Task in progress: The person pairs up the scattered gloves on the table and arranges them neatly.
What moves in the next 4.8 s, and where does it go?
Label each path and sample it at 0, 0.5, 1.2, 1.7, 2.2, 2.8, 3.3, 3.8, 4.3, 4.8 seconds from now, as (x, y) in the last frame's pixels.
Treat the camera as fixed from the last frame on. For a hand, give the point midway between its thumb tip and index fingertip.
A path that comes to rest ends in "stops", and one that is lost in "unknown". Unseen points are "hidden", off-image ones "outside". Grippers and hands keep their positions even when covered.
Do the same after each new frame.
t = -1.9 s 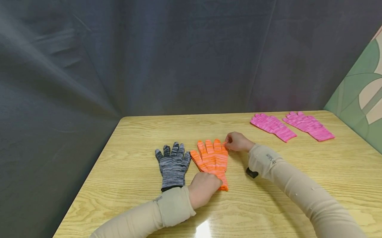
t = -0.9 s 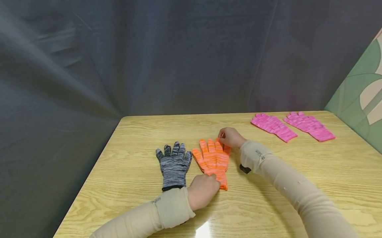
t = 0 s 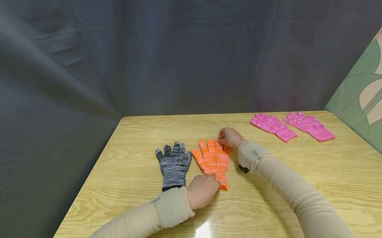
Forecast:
left hand: (218, 191) (223, 190) (224, 186) (227, 182) (230, 189) (225, 182) stops
right hand: (223, 141) (224, 142) (224, 142) (224, 142) (224, 142) (224, 142) (224, 142) (229, 140) (246, 133) (264, 131)

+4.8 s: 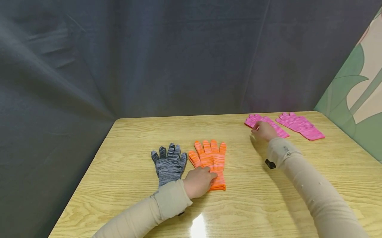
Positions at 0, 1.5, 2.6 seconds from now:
right hand: (257, 131) (281, 135) (280, 130)

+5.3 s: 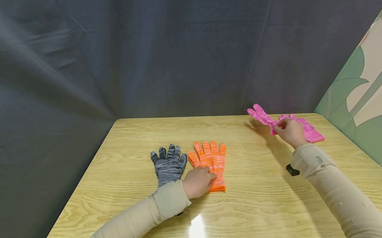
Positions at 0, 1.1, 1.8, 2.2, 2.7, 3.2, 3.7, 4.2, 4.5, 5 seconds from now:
pink knit glove: (264, 118) (262, 120) (259, 122) (257, 124) (254, 127) (252, 133) (249, 138) (249, 145) (249, 147) (250, 151)
right hand: (280, 128) (278, 130) (275, 132) (273, 134) (271, 138) (268, 143) (265, 148) (264, 152) (264, 154) (262, 159)

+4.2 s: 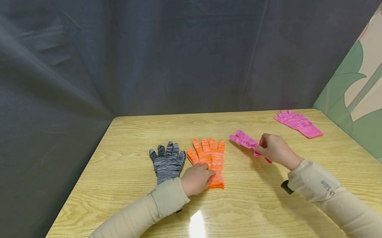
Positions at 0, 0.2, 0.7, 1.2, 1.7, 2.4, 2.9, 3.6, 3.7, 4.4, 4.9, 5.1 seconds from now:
pink knit glove: (248, 142) (248, 144) (248, 148) (246, 152) (246, 154) (246, 156) stops
right hand: (263, 149) (262, 150) (260, 156) (258, 161) (257, 164) (256, 167) (256, 169) (255, 170) (254, 171) (254, 170) (256, 165) (262, 156)

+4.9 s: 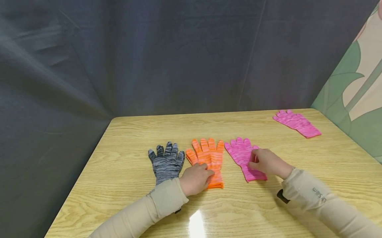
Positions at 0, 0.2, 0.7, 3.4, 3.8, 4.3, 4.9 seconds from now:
pink knit glove: (297, 123) (297, 123) (297, 123) (300, 124) (299, 119) (299, 114) (298, 115)
right hand: (255, 164) (260, 156) (281, 140) (311, 131) (316, 123) (316, 120) (316, 120)

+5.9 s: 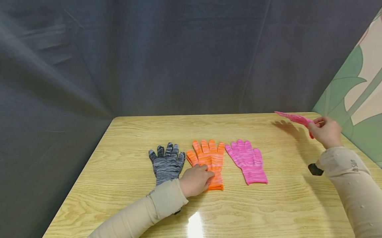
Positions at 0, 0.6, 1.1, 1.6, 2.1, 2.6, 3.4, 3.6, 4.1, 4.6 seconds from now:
pink knit glove: (297, 119) (294, 119) (292, 119) (291, 119) (291, 119) (289, 120) (285, 120) (284, 119) (282, 120) (279, 121)
right hand: (315, 124) (313, 124) (311, 124) (309, 124) (309, 124) (307, 124) (304, 125) (303, 125) (301, 125) (298, 126)

